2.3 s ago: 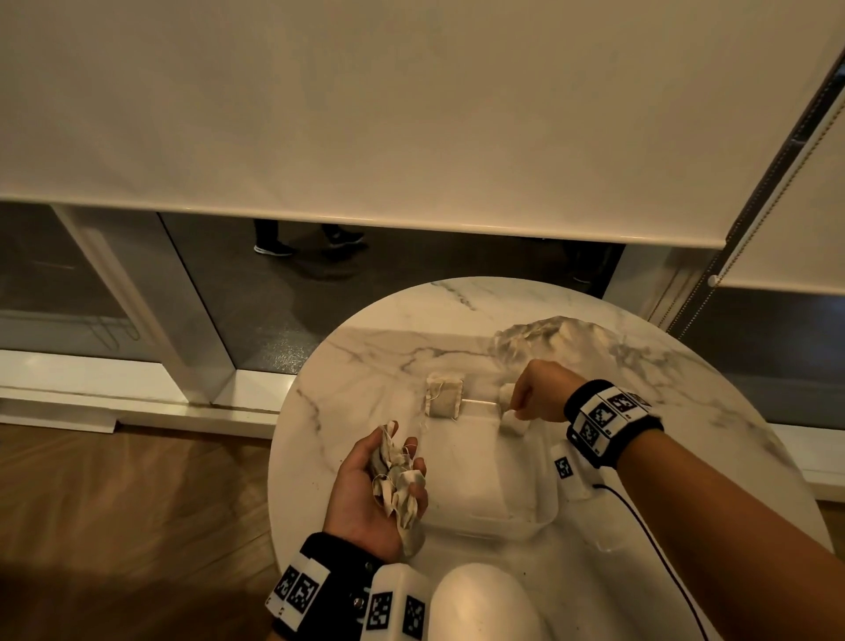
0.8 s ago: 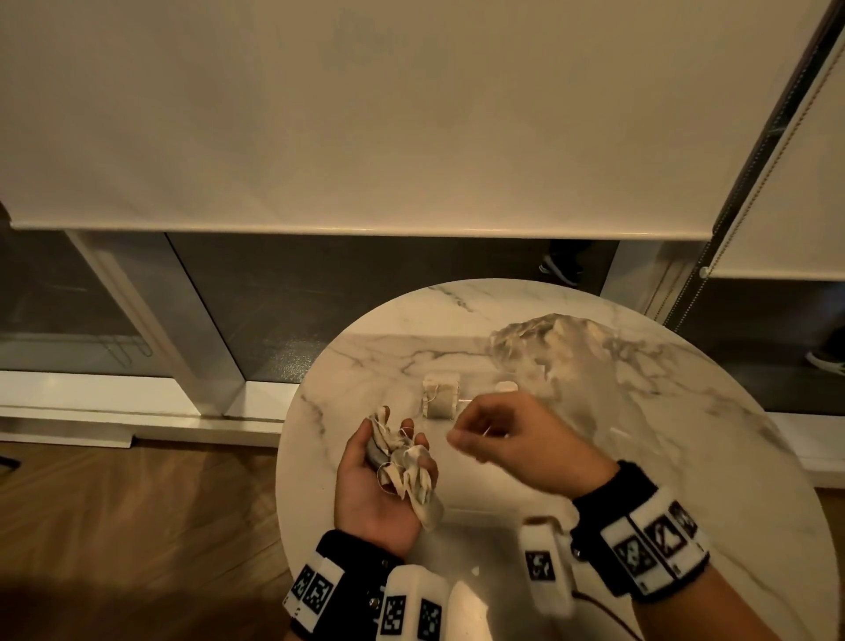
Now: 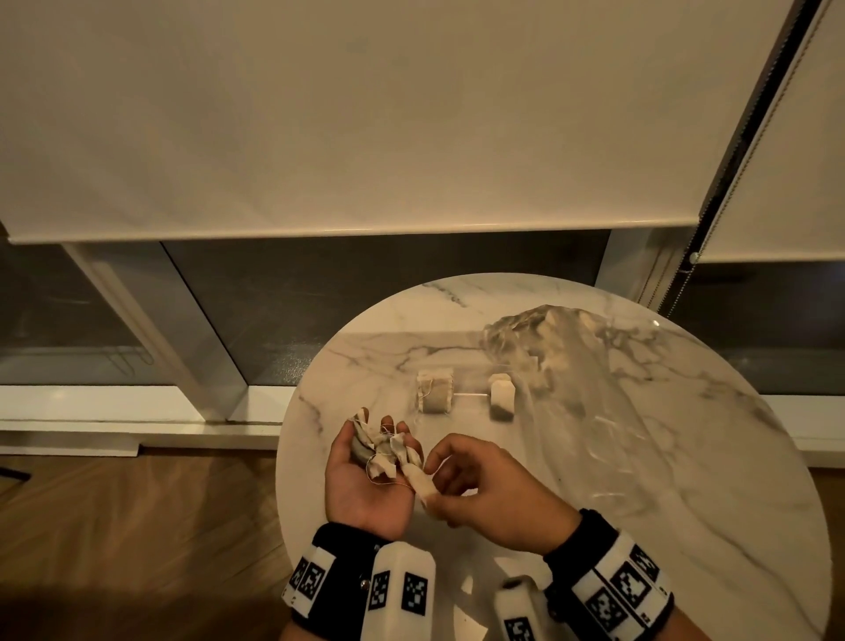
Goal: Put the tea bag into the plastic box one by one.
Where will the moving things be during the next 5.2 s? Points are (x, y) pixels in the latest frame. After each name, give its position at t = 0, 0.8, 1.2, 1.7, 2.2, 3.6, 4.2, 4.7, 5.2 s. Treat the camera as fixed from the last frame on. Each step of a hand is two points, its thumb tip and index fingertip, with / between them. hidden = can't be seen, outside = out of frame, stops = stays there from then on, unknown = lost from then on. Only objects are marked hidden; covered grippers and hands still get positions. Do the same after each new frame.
bunch of tea bags: (382, 451) (375, 461) (383, 465) (378, 466) (377, 463) (471, 480) (471, 487) (445, 483) (385, 473)
white tea bag: (421, 484) (479, 425) (500, 397) (503, 410) (505, 407) hidden hidden hidden hidden
white tea bag: hidden hidden hidden hidden hidden (476, 441) (480, 432) (464, 419) (439, 405)
left hand: (359, 415)/(376, 408) (350, 425)/(364, 419) (364, 427)/(372, 422) (360, 426)/(368, 419) (361, 427)/(371, 419) (461, 421)/(493, 425) (464, 419)/(503, 436) (453, 432)/(458, 435) (387, 431)/(382, 420)
right hand: (425, 502)/(425, 477) (470, 421)/(471, 433) (507, 388)/(505, 384) (506, 408)/(506, 399) (512, 392)/(515, 388) (471, 424)/(490, 426) (498, 417)/(506, 428) (481, 408)/(483, 407) (441, 398)/(443, 395)

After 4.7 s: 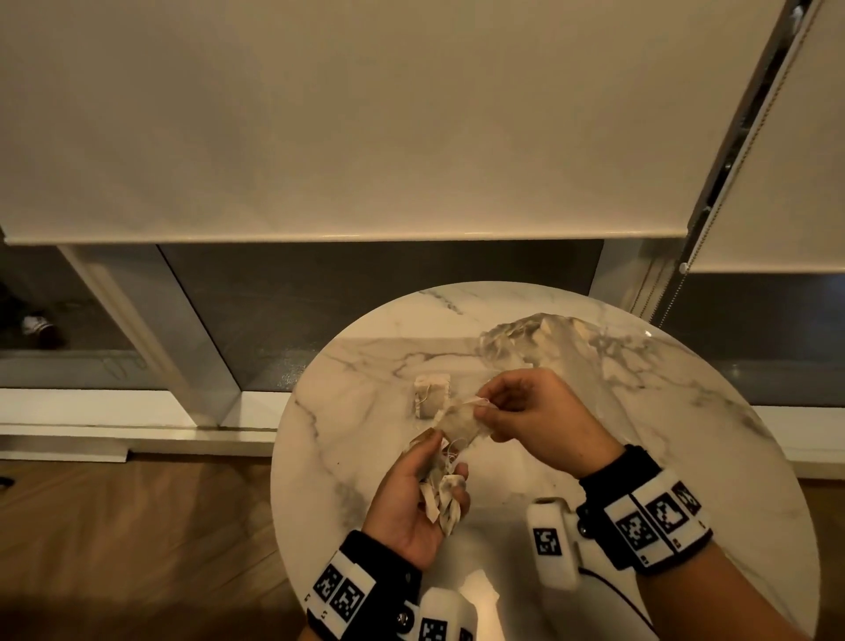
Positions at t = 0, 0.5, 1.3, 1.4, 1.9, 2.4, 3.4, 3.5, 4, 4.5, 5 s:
bunch of tea bags: (441, 486) (381, 476) (372, 479) (372, 480) (375, 480) (373, 469) (409, 446) (411, 453) (436, 470) (429, 476) (421, 477)
white tea bag: (459, 423) (434, 410) (428, 410) (430, 409) (429, 409) (430, 410) (430, 410) (430, 410) (430, 410) (430, 410) hidden
white tea bag: hidden hidden hidden hidden hidden hidden (417, 460) (421, 452) (448, 442) (455, 429) (449, 417)
left hand: (449, 436)/(454, 439) (383, 434)/(379, 424) (380, 439)/(374, 424) (379, 439)/(372, 426) (377, 435)/(375, 426) (362, 424)/(373, 415) (392, 425)/(428, 416) (395, 427)/(427, 414) (436, 424)/(459, 427) (449, 438)/(447, 429) (440, 436)/(439, 428)
right hand: (477, 412)/(479, 410) (437, 403)/(438, 400) (435, 395)/(439, 392) (435, 391)/(440, 382) (444, 411)/(453, 418) (428, 391)/(434, 393) (430, 477)/(438, 479) (437, 461)/(445, 465) (474, 424)/(481, 423) (468, 416)/(465, 421) (461, 399)/(460, 404)

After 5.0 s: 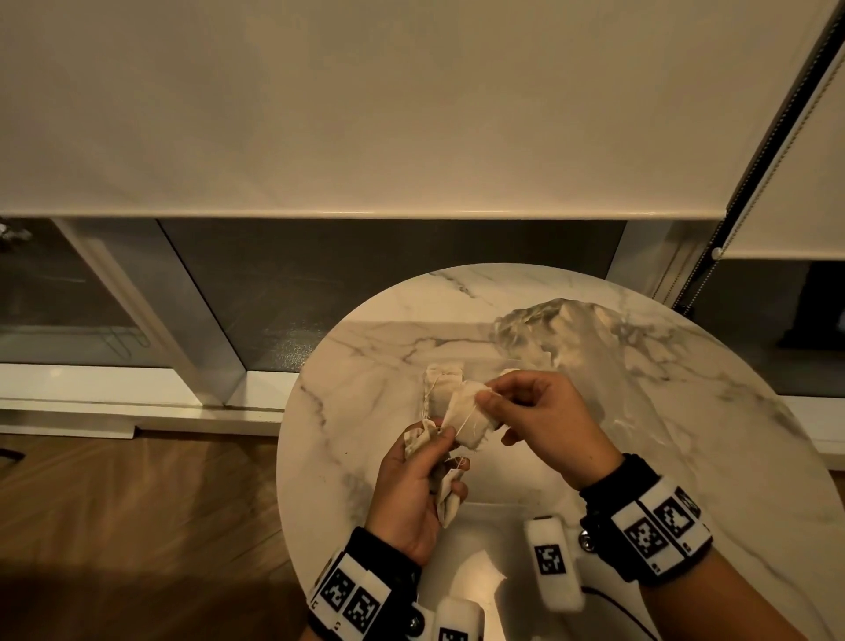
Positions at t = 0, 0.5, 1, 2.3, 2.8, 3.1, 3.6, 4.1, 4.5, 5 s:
bunch of tea bags: (437, 476) (401, 468) (376, 467) (374, 459) (394, 438) (410, 439) (428, 460) (440, 450) (436, 453) (395, 453)
white tea bag: (469, 414) (448, 377) (442, 407) stops
white tea bag: hidden hidden hidden hidden (420, 442) (440, 443) (475, 436) (487, 435) (492, 442) (511, 403)
left hand: (459, 433)/(456, 422) (405, 426)/(411, 417) (378, 429)/(378, 420) (365, 419)/(381, 413) (376, 415)/(405, 395) (392, 416)/(421, 394) (432, 425)/(441, 412) (478, 445)/(475, 444) (470, 447)/(470, 453) (418, 433)/(432, 439)
right hand: (481, 393)/(479, 398) (459, 350)/(459, 360) (450, 398)/(451, 396) (445, 369)/(448, 372) (419, 470)/(445, 447) (442, 464)/(447, 451) (483, 425)/(481, 432) (491, 412)/(486, 410) (500, 417)/(495, 419) (517, 385)/(518, 389)

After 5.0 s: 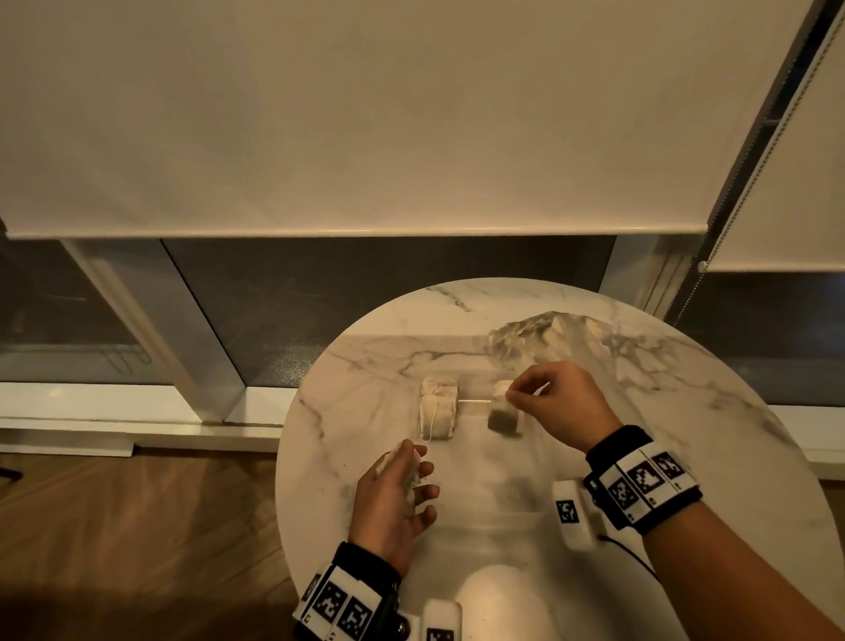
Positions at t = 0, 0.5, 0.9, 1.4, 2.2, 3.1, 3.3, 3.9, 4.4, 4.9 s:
bunch of tea bags: (392, 464) (397, 466) (400, 473) (397, 467) (400, 442) (462, 449) (461, 447) (454, 452) (451, 457) (440, 443)
white tea bag: (504, 414) (514, 418) (517, 432) (514, 420) (515, 421) hidden hidden hidden hidden hidden
white tea bag: hidden hidden hidden hidden hidden (486, 466) (486, 465) (478, 481) (488, 425) (496, 417)
left hand: (414, 444)/(428, 450) (414, 447)/(428, 449) (415, 447)/(428, 449) (413, 447)/(426, 449) (392, 404)/(424, 398) (454, 409)/(505, 395) (458, 409)/(504, 400) (450, 417)/(499, 419) (466, 426)/(492, 429) (470, 429)/(485, 436)
right hand: (510, 396)/(511, 400) (524, 410)/(517, 410) (525, 417)/(515, 419) (516, 398)/(511, 402) (514, 380)/(511, 376) (490, 441)/(498, 443) (496, 440)/(505, 445) (485, 461)/(482, 454) (511, 415)/(515, 415) (525, 400)/(517, 409)

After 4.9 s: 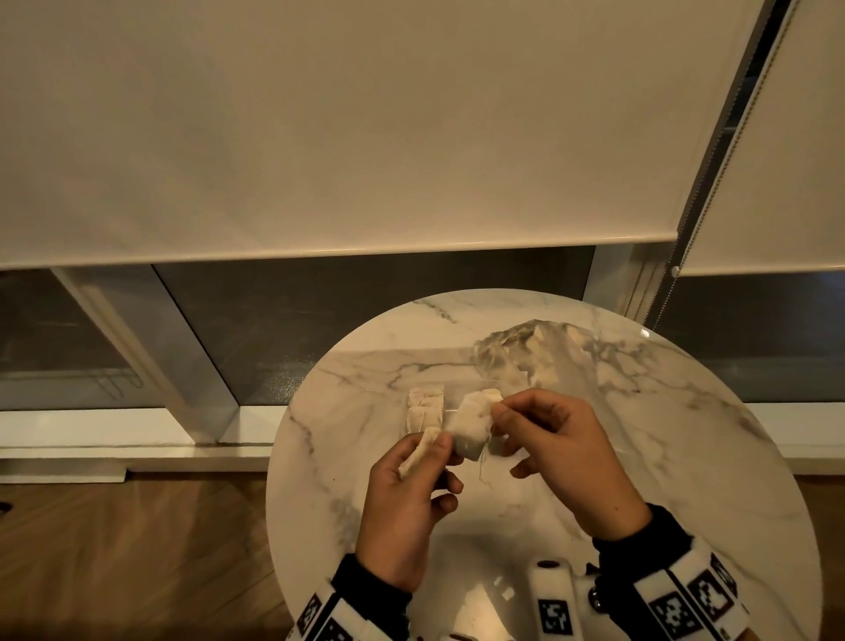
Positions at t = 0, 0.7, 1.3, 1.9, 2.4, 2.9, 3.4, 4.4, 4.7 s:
bunch of tea bags: (419, 452) (410, 459) (387, 475) (381, 475) (388, 467) (434, 468) (445, 469) hidden hidden
white tea bag: (471, 424) (479, 434) (496, 444) (502, 436) (497, 436) hidden hidden hidden hidden
white tea bag: hidden hidden hidden hidden hidden (452, 470) (465, 479) (445, 426) (432, 451)
white tea bag: hidden hidden hidden hidden hidden (417, 467) (441, 468) (352, 497) (350, 498)
left hand: (447, 437)/(461, 444) (423, 436)/(451, 456) (389, 453)/(413, 466) (389, 457)/(411, 472) (384, 440)/(419, 446) (417, 433)/(466, 423) (440, 438)/(484, 428) (352, 483)/(373, 485) (350, 483)/(370, 487)
right hand: (497, 407)/(490, 416) (488, 408)/(485, 413) (501, 435)/(500, 431) (503, 422)/(499, 420) (488, 383)/(487, 380) (481, 430)/(465, 456) (477, 469)/(481, 471) (439, 414)/(440, 417) (434, 434)/(429, 435)

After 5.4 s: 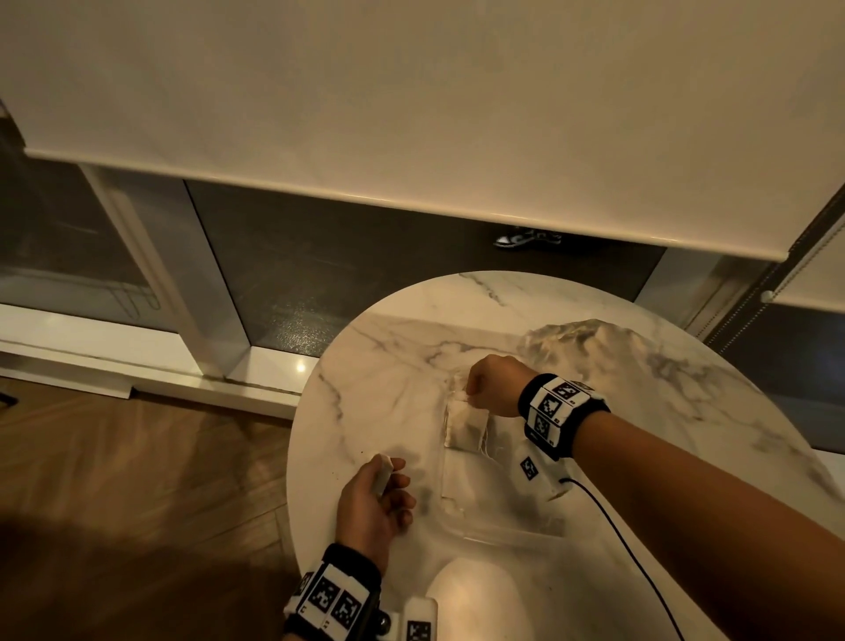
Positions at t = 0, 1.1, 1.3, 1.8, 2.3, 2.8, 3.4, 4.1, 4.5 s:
white tea bag: (383, 476) (510, 485) (521, 458) (604, 394) (558, 450) (556, 451) (556, 460) stops
clear plastic bag of tea bags: (590, 359) (590, 359) (590, 359) (590, 359) (590, 359) (590, 359) (590, 359) (627, 403) (624, 395)
left hand: (383, 460)/(406, 468) (507, 441)/(551, 461) (526, 452)/(549, 470) (518, 475)/(525, 476) (528, 471)/(496, 471) (561, 505)/(540, 485) (566, 507)/(544, 505) (666, 564)/(667, 523) (682, 526)/(677, 462)
right hand: (471, 398)/(471, 399) (514, 454)/(515, 459) (533, 442)/(532, 450) (607, 391)/(604, 396) (561, 446)/(554, 439) (570, 434)/(559, 433) (579, 412)/(575, 404) (708, 563)/(658, 513) (735, 542)/(694, 494)

